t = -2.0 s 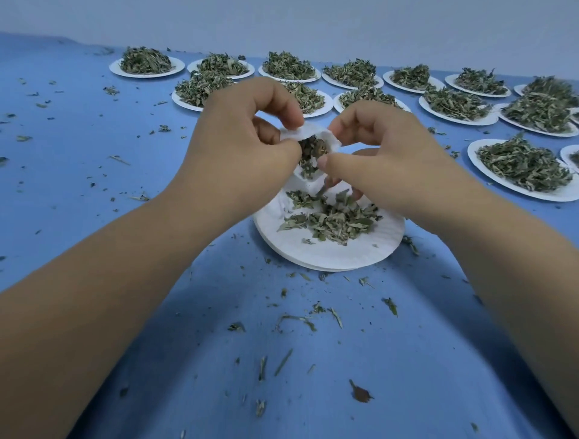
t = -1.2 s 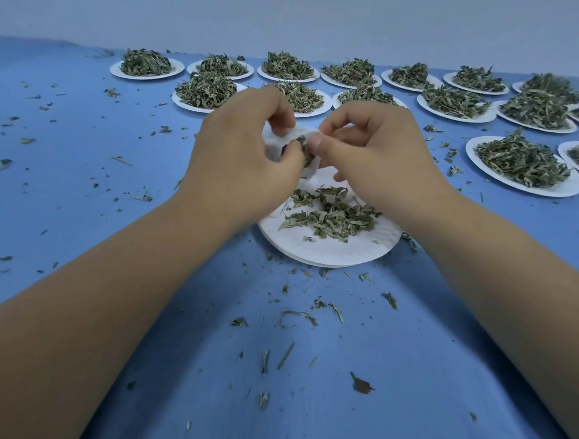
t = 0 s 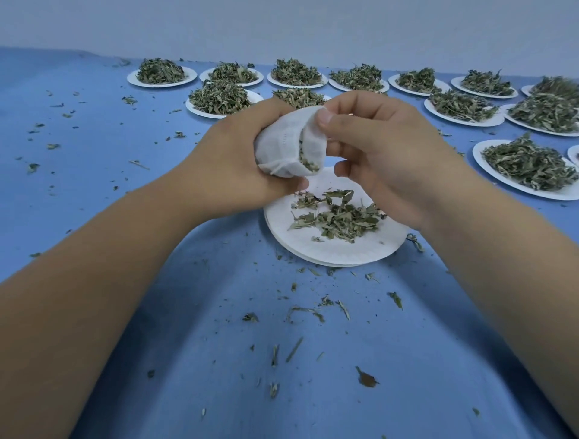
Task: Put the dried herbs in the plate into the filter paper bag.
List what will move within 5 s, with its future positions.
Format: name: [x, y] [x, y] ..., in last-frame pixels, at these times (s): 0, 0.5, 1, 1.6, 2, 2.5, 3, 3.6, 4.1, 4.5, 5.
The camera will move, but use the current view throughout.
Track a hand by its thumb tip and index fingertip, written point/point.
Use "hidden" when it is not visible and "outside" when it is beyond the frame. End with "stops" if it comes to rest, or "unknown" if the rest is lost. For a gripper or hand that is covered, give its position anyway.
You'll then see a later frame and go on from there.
white filter paper bag: [288, 145] [276, 137] [286, 138] [288, 157] [290, 155] [291, 156] [305, 153] [282, 133] [282, 136] [299, 151] [301, 156]
small heap of dried herbs: [339, 217] [339, 217] [339, 217] [323, 220] [341, 231] [370, 236] [397, 126] [309, 106] [300, 116] [319, 135] [330, 216]
left hand: [310, 183]/[307, 130] [284, 162]/[275, 138] [298, 159]/[291, 149] [281, 172]/[275, 165] [279, 172]/[272, 166] [282, 171]/[271, 170] [285, 166]/[286, 150] [285, 142]/[260, 154] [288, 142]/[266, 152] [306, 157]/[295, 143] [295, 170]/[306, 132]
right hand: [317, 119]/[322, 124] [303, 172]/[294, 157] [296, 189]/[294, 174] [296, 233]/[279, 200] [313, 249]/[299, 220] [322, 215]/[369, 243] [372, 79]/[400, 107] [315, 72]/[301, 58] [314, 110]/[308, 65] [317, 122]/[311, 86] [340, 148]/[333, 144]

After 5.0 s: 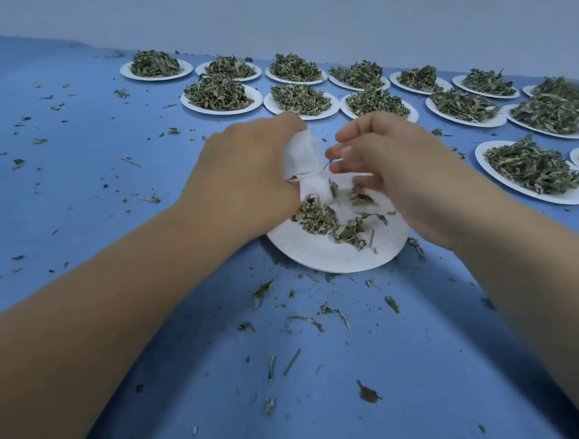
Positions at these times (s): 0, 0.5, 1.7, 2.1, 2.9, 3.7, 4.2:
white filter paper bag: [300, 157] [292, 163] [299, 167] [303, 173] [309, 180] [287, 158] [299, 166]
small heap of dried herbs: [330, 220] [316, 209] [334, 173] [326, 178] hidden [320, 210] [323, 162]
left hand: [294, 171]/[306, 132] [290, 181]/[294, 155] [295, 181]/[304, 150] [300, 187]/[312, 157] [300, 193]/[319, 152] [286, 171]/[292, 169] [294, 176]/[290, 165]
right hand: [341, 149]/[334, 144] [311, 221]/[295, 192] [335, 175]/[313, 165] [323, 182]/[319, 167] [324, 174]/[313, 167] [294, 217]/[294, 203] [322, 158]/[324, 142]

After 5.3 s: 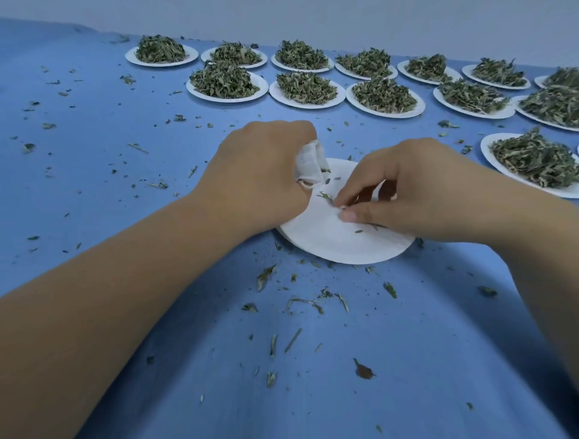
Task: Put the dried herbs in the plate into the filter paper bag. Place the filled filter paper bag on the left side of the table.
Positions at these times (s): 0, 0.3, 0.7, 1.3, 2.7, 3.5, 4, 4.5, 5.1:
white filter paper bag: [309, 164] [301, 157] [296, 153] [305, 148] [56, 66] outside outside outside hidden
left hand: [301, 174]/[307, 158] [293, 168]/[298, 153] [288, 164]/[292, 159] [298, 171]/[292, 162] outside/[81, 39] outside unknown
right hand: [340, 217]/[333, 208] [340, 180]/[345, 173] [330, 190]/[335, 176] [319, 172]/[304, 153] [94, 133]/[116, 78] outside outside outside [264, 74]/[258, 79]

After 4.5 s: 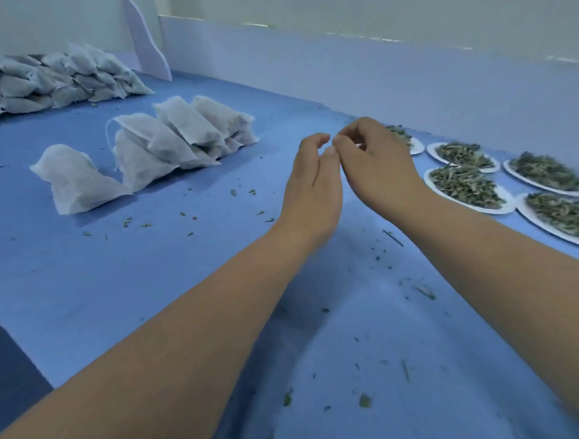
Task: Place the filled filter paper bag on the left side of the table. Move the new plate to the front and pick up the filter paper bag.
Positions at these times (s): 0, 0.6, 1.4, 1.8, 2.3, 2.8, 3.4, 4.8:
white paper plate: [404, 145] [404, 145] [404, 145] [393, 141] [394, 144] [410, 139] outside outside
large heap of dried herbs: [398, 136] [398, 136] [398, 136] [397, 136] [396, 139] [408, 135] [572, 242] hidden
left hand: [322, 147]/[325, 135] [434, 156]/[432, 157] [369, 118]/[360, 121] [369, 127]/[359, 127] [364, 126]/[362, 130] [365, 129]/[363, 131] [457, 201]/[449, 207] outside
right hand: [339, 138]/[336, 140] [545, 198]/[532, 200] [430, 133]/[434, 119] [412, 162]/[420, 126] [393, 154]/[418, 120] [413, 154]/[434, 113] outside outside

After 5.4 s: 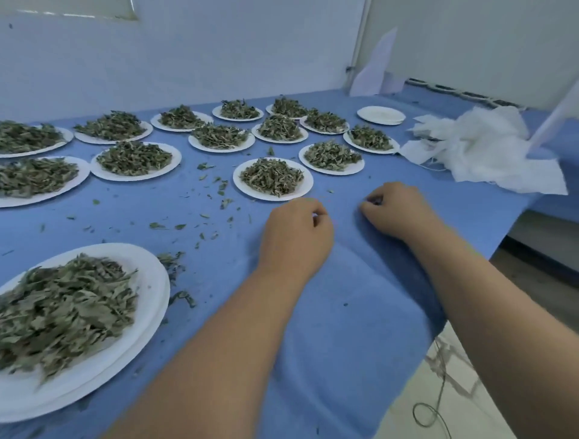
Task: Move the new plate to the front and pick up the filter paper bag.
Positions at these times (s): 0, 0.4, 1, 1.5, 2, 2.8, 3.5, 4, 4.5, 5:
white filter paper bag: [418, 151] [418, 151] [412, 151] [399, 149] [270, 159] outside outside outside outside outside
left hand: [316, 219]/[327, 219] [313, 221]/[327, 224] [314, 220]/[327, 225] [311, 220]/[327, 224] [248, 135]/[244, 132] outside outside outside outside outside
right hand: [369, 204]/[375, 210] [394, 166]/[413, 170] [395, 161]/[408, 173] [378, 157]/[390, 176] [266, 135]/[270, 128] outside outside outside outside outside

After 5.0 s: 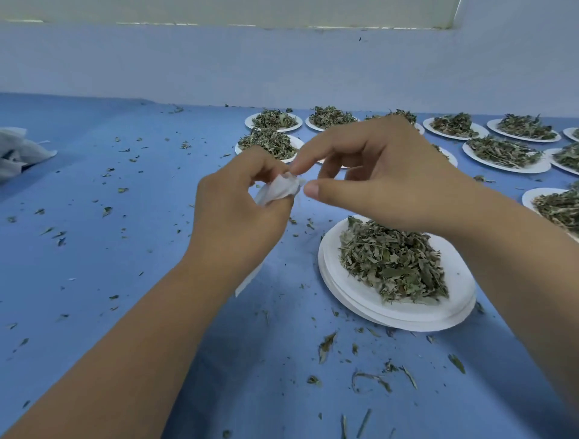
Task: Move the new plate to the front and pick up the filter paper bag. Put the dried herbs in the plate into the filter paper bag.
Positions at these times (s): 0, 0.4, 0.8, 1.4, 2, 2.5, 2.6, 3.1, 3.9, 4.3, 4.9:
white filter paper bag: [276, 192] [280, 199] [289, 190] [299, 205] [344, 209] [359, 225] [352, 225] [355, 222] [360, 220] [345, 214] [348, 218]
left hand: [293, 178]/[286, 182] [303, 197]/[298, 137] [286, 213]/[290, 189] [278, 218]/[290, 201] [315, 216]/[338, 194] [339, 239]/[345, 224] [337, 240]/[338, 222] [348, 237]/[345, 223] [356, 231]/[341, 222] [349, 222]/[340, 207] [348, 228]/[339, 220]
right hand: [309, 188]/[296, 178] [298, 200]/[297, 198] [293, 202]/[318, 211] [355, 219]/[339, 200] [395, 221]/[393, 212] [383, 227]/[370, 222] [381, 242]/[351, 236] [384, 234]/[356, 241] [398, 242]/[361, 239] [374, 217]/[371, 202] [389, 216]/[365, 218]

